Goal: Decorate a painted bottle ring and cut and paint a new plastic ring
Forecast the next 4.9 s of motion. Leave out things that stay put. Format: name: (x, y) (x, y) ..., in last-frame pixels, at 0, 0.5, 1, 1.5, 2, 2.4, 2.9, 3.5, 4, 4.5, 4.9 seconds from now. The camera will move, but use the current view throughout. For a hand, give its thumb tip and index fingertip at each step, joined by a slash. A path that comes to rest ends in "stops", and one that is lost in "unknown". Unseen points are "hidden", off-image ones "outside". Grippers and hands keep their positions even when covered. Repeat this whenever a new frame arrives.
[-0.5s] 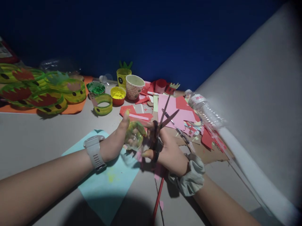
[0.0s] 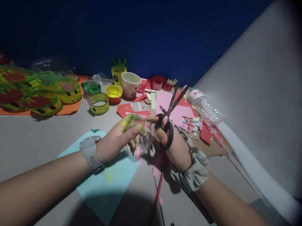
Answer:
black-handled scissors: (168, 114) (168, 112) (163, 127) (165, 111) (157, 113) (158, 117) (158, 117) (157, 122) (156, 120) (152, 120) (149, 121)
clear plastic bottle ring: (142, 131) (140, 125) (140, 128) (143, 126) (142, 124) (140, 124) (140, 123) (138, 119) (136, 118) (133, 116) (131, 116)
left hand: (140, 122)/(145, 122) (132, 108)/(141, 120) (133, 111)/(145, 123) (136, 112)/(141, 124) (148, 128)/(145, 114) (146, 123)/(145, 114) (148, 124)/(148, 120) (150, 135)/(139, 105) (145, 131)/(134, 107) (141, 122)/(133, 111) (135, 118)/(135, 121)
right hand: (153, 126)/(147, 121) (152, 123)/(150, 123) (144, 136)/(149, 117) (156, 119)/(152, 129) (159, 116)/(153, 133) (147, 123)/(149, 130) (146, 125)/(150, 133) (151, 133)/(155, 141) (161, 127)/(165, 140) unknown

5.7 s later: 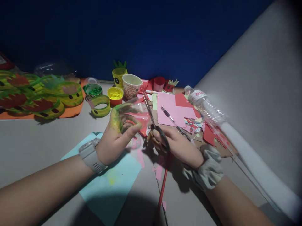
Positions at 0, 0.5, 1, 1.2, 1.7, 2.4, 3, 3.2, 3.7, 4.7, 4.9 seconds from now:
black-handled scissors: (153, 121) (153, 126) (153, 124) (161, 117) (155, 127) (152, 125) (156, 119) (163, 114) (157, 120) (149, 132) (147, 132)
clear plastic bottle ring: (134, 116) (135, 117) (136, 119) (136, 118) (140, 119) (136, 113) (139, 117) (142, 121) (142, 132) (133, 129) (131, 127)
left hand: (139, 123)/(137, 114) (142, 127)/(138, 118) (143, 127)/(138, 112) (145, 129)/(135, 108) (145, 135)/(135, 108) (141, 127)/(128, 103) (146, 131)/(132, 102) (149, 140)/(139, 111) (148, 135)/(150, 125) (126, 123)/(137, 132) (127, 119)/(136, 132)
right hand: (149, 133)/(156, 144) (148, 141)/(156, 145) (147, 133)/(156, 143) (154, 123)/(155, 137) (153, 135)/(151, 147) (150, 135)/(159, 146) (150, 127)/(155, 140) (156, 122)/(156, 137) (157, 134)/(157, 135) (142, 146)/(150, 147) (141, 146)/(151, 149)

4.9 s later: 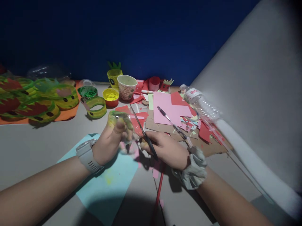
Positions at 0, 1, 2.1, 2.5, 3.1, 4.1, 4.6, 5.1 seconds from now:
black-handled scissors: (143, 131) (159, 115) (146, 126) (144, 124) (153, 121) (144, 130) (143, 130) (151, 124)
clear plastic bottle ring: (126, 127) (139, 128) (131, 119) (129, 120) (126, 124) (123, 128) (121, 126) (121, 124)
left hand: (122, 119)/(132, 132) (147, 142)/(144, 113) (138, 128)/(127, 107) (137, 127)/(127, 108) (115, 112)/(125, 111) (122, 106)/(128, 123) (117, 104)/(124, 124) (114, 102)/(124, 126)
right hand: (137, 145)/(148, 148) (142, 135)/(143, 123) (140, 141)/(155, 139) (141, 141)/(156, 142) (145, 136)/(152, 139) (139, 143)/(153, 142) (140, 141)/(153, 142) (145, 133)/(153, 139)

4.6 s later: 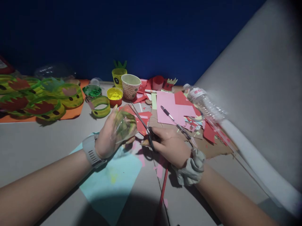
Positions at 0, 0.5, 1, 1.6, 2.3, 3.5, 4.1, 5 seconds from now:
black-handled scissors: (147, 130) (154, 124) (150, 128) (153, 124) (152, 125) (152, 126) (152, 126) (153, 124)
clear plastic bottle ring: (126, 126) (126, 123) (131, 131) (128, 128) (134, 131) (131, 132) (130, 131) (130, 130)
left hand: (122, 104)/(128, 124) (119, 101)/(129, 125) (126, 108)/(135, 125) (122, 103)/(134, 121) (131, 109)/(141, 127) (135, 115)/(137, 127) (134, 115)/(135, 127) (128, 106)/(136, 129)
right hand: (144, 141)/(157, 142) (149, 133)/(156, 139) (143, 143)/(155, 140) (148, 133)/(157, 139) (156, 135)/(163, 134) (151, 134)/(160, 136) (154, 133)/(160, 135) (158, 132)/(160, 135)

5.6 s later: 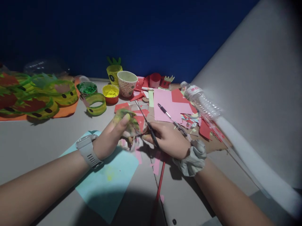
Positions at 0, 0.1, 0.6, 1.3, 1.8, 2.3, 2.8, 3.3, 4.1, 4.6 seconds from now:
clear plastic bottle ring: (130, 125) (130, 125) (130, 124) (126, 122) (124, 121) (121, 116) (127, 119) (124, 120) (130, 124) (124, 125)
left hand: (129, 113)/(136, 115) (128, 114)/(136, 119) (126, 115)/(135, 125) (124, 112)/(129, 116) (115, 106)/(131, 122) (116, 104)/(126, 121) (120, 113)/(129, 117) (118, 101)/(129, 120) (121, 105)/(134, 128) (116, 100)/(131, 122)
right hand: (142, 135)/(152, 137) (141, 137)/(151, 138) (141, 135)/(148, 139) (139, 136)/(147, 141) (141, 133)/(153, 139) (140, 133)/(152, 141) (140, 137)/(145, 142) (139, 133)/(151, 141) (139, 136)/(145, 138) (140, 130)/(150, 139)

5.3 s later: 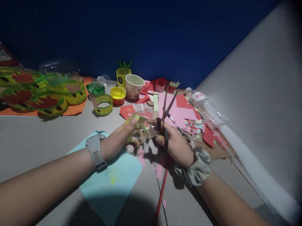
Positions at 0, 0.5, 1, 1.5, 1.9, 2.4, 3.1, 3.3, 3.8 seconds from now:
black-handled scissors: (164, 117) (170, 114) (172, 116) (176, 119) (175, 116) (173, 117) (179, 117) (182, 116) (173, 126)
left hand: (138, 115)/(151, 128) (154, 131)/(151, 127) (150, 127)/(148, 121) (153, 131)/(152, 123) (153, 133)/(151, 125) (150, 128)/(151, 125) (152, 134)/(153, 120) (152, 139)/(156, 119) (149, 132)/(147, 115)
right hand: (149, 135)/(147, 128) (160, 125)/(155, 128) (150, 131)/(153, 125) (152, 130)/(155, 124) (154, 126)/(155, 125) (151, 129)/(155, 126) (156, 129)/(156, 122) (166, 126)/(156, 121) (151, 136)/(153, 120)

